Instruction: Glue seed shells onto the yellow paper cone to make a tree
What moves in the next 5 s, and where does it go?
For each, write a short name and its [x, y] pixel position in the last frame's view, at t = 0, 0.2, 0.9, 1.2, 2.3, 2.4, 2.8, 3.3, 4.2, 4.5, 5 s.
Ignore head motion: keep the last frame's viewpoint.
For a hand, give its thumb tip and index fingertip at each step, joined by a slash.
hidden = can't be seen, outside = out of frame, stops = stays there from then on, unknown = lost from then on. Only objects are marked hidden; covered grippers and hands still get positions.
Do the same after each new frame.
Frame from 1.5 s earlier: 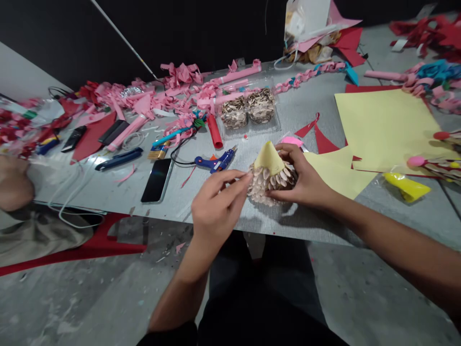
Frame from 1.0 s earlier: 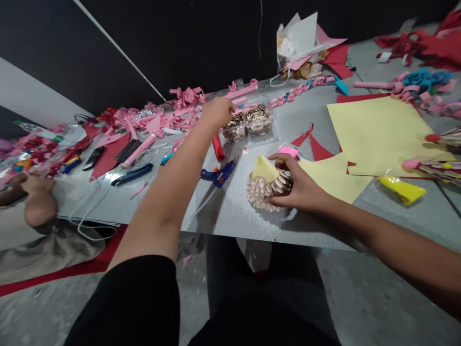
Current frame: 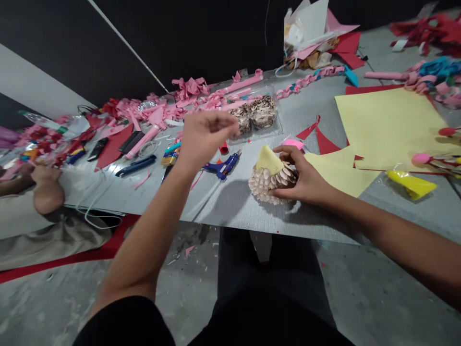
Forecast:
left hand: [239, 127]/[239, 122] [251, 167]/[249, 161] [263, 169]/[250, 166] [263, 169]/[249, 167] unknown
right hand: [268, 192]/[273, 153] [269, 192]/[273, 152] [269, 192]/[273, 151] [270, 192]/[273, 152] [271, 192]/[272, 152] [270, 193]/[272, 153] [271, 192]/[273, 152] [277, 198]/[270, 154] [278, 196]/[266, 156] [278, 196]/[266, 157] [287, 194]/[266, 154]

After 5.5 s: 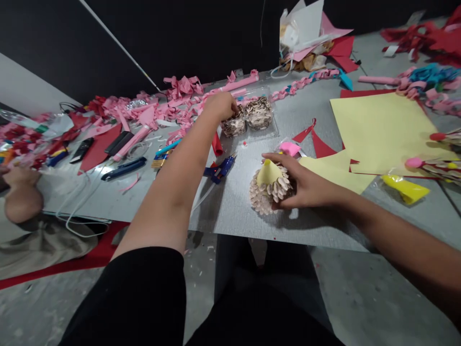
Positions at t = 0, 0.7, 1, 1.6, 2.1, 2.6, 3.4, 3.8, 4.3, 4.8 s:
left hand: [238, 116]/[237, 114] [229, 115]/[220, 112] [243, 180]/[239, 175] [264, 183]/[252, 182] [268, 181]/[252, 180] [249, 178]/[231, 178] [246, 114]/[241, 112] [235, 105]/[232, 102] [253, 206]/[264, 213] [255, 194]/[263, 194]
right hand: [275, 209]/[260, 158] [274, 204]/[262, 156] [274, 205]/[262, 157] [273, 206]/[262, 157] [274, 205]/[262, 157] [272, 204]/[261, 158] [268, 203]/[267, 144] [278, 194]/[262, 145] [268, 206]/[257, 158] [269, 201]/[258, 167]

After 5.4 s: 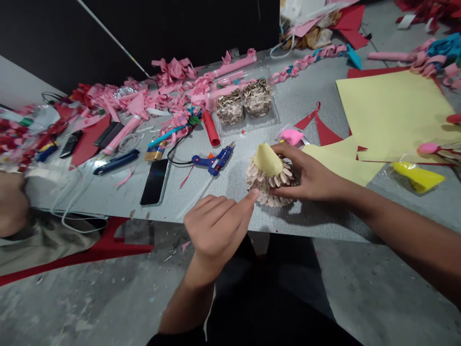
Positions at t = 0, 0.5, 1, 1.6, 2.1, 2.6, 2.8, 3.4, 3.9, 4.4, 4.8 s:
left hand: [248, 196]/[256, 195] [228, 96]/[232, 97] [234, 100]/[235, 98] [232, 91]/[230, 93] [232, 98]/[235, 95] [228, 79]/[226, 81] [224, 128]/[227, 132] [264, 188]/[269, 188] [262, 188]/[269, 183] [222, 97]/[227, 97] [235, 99]/[233, 96]
right hand: [270, 194]/[258, 157] [269, 193]/[265, 142] [276, 189]/[264, 143] [277, 188]/[262, 147] [275, 188]/[263, 145] [276, 187]/[263, 145] [273, 189]/[263, 146] [274, 193]/[262, 151] [272, 193]/[262, 155] [265, 193]/[266, 148] [270, 191]/[264, 146]

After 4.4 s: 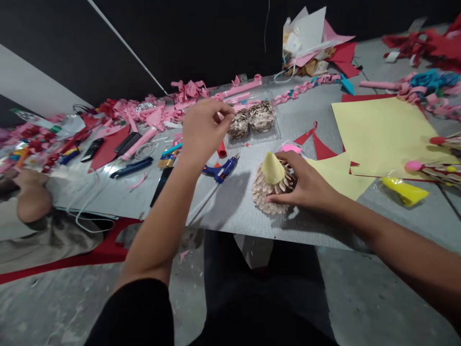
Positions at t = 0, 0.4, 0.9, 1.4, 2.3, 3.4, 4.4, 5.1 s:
left hand: [230, 116]/[234, 116] [240, 116]/[239, 113] [241, 116]/[241, 112] [248, 96]/[241, 98] [259, 195]/[269, 186] [264, 189]/[271, 186] [265, 188]/[268, 185] [198, 180]/[210, 164]
right hand: [264, 200]/[266, 160] [269, 198]/[264, 158] [268, 198]/[264, 159] [268, 199]/[265, 161] [267, 200]/[265, 165] [267, 199]/[265, 172] [266, 201]/[263, 170] [274, 202]/[264, 159]

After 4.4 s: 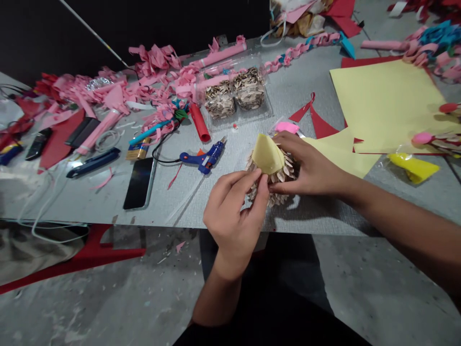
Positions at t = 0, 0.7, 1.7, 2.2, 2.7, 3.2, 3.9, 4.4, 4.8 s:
yellow paper cone covered in seed shells: [272, 167] [268, 166] [273, 156] [273, 157] [275, 153] [275, 153] [277, 151] [273, 154] [272, 162]
blue hot glue gun: [205, 158] [205, 158] [223, 186] [218, 180] [219, 182] [218, 184] [220, 181] [222, 188] [191, 177]
left hand: [261, 177]/[266, 173] [178, 171]/[191, 151] [220, 166]/[224, 173] [215, 155]/[213, 167] [214, 159]/[214, 170] [214, 159]/[215, 170] [215, 158]/[216, 170] [217, 164]/[218, 174] [188, 149]/[193, 153]
right hand: [263, 191]/[256, 154] [272, 191]/[257, 140] [268, 184]/[267, 128] [267, 186]/[266, 128] [269, 187]/[267, 129] [270, 189]/[264, 130] [272, 188]/[265, 133] [270, 185]/[266, 130] [271, 183]/[269, 130]

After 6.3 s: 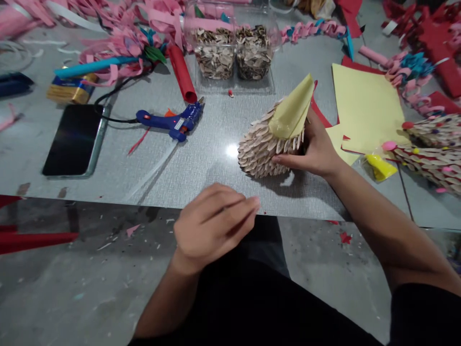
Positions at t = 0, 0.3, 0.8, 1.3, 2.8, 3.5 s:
yellow paper cone covered in seed shells: [276, 135] [281, 139] [280, 141] [279, 142] [268, 150] [269, 152]
pale seed shell: [261, 165] [264, 146] [269, 140] [270, 142] hidden hidden
left hand: [252, 202]/[262, 202] [259, 154]/[275, 156] [261, 155]/[279, 146] [259, 153]/[268, 148] [228, 56]/[231, 63] [222, 44]/[220, 41]
right hand: [269, 169]/[274, 106] [273, 179]/[269, 112] [271, 181]/[266, 116] [270, 180]/[264, 115] [268, 173]/[263, 123] [268, 177]/[259, 126]

